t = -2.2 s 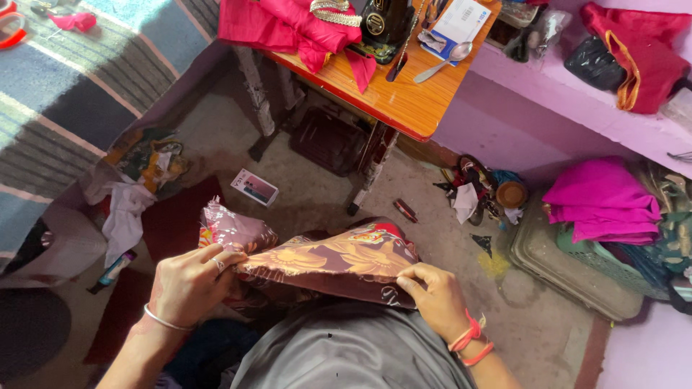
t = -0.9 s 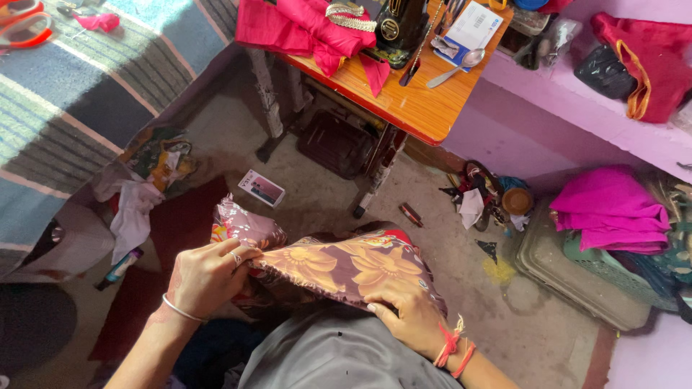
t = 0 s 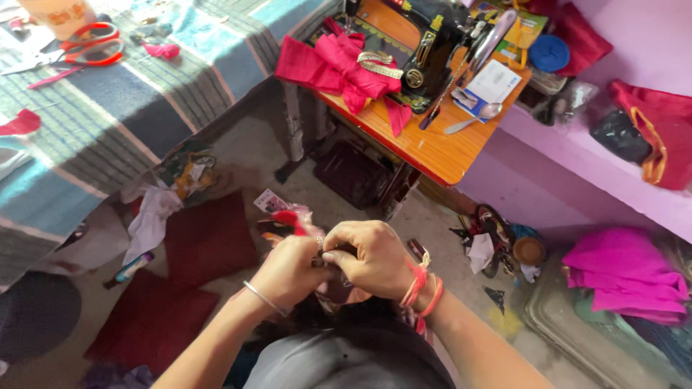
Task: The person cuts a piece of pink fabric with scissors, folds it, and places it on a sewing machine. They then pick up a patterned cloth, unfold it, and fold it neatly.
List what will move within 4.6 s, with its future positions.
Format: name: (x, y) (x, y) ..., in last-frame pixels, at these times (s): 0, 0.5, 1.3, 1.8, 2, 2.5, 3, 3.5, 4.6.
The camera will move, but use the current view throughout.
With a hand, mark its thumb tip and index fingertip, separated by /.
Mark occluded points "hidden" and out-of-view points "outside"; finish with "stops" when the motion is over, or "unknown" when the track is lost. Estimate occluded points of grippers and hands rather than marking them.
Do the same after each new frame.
maroon floral patterned cloth: (333, 279) (340, 245) (363, 264) (335, 309) (327, 307) (332, 308) (333, 311) (339, 300) (309, 294)
left hand: (340, 270)/(334, 246) (278, 215)/(278, 197) (243, 265)/(245, 260) (232, 311)/(238, 299) (231, 314)/(242, 302) (235, 299)/(244, 291) (224, 305)/(233, 292) (231, 312)/(238, 301) (212, 293)/(217, 286)
right hand: (325, 255)/(327, 246) (436, 234)/(431, 233) (501, 333)/(490, 326) (408, 341)/(405, 324) (400, 328)/(399, 318) (425, 313)/(424, 308) (488, 275)/(478, 272) (450, 267)/(443, 264) (400, 299)/(400, 297)

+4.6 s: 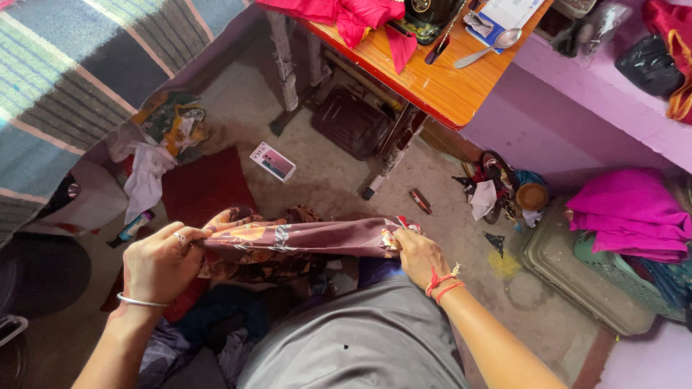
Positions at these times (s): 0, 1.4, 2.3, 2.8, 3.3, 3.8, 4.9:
maroon floral patterned cloth: (305, 242) (311, 236) (330, 193) (334, 228) (334, 240) (390, 213) (342, 251)
left hand: (201, 242)/(205, 234) (204, 238)/(208, 231) (227, 194)/(227, 198) (272, 222)/(254, 193) (322, 252)/(325, 244) (261, 212)/(270, 201) (248, 259)/(253, 246)
right hand: (400, 246)/(400, 244) (415, 257)/(410, 247) (441, 201)/(433, 200) (396, 218)/(394, 215) (350, 267)/(337, 255) (504, 219)/(511, 201) (420, 279)/(418, 269)

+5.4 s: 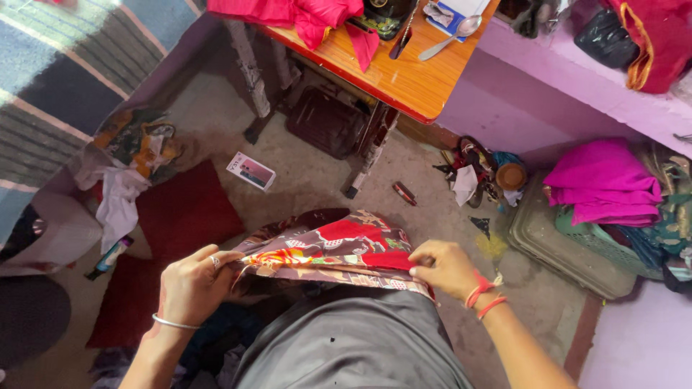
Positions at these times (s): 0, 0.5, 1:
right hand: (414, 267)/(413, 258) (432, 207)/(428, 203) (430, 273)/(430, 267)

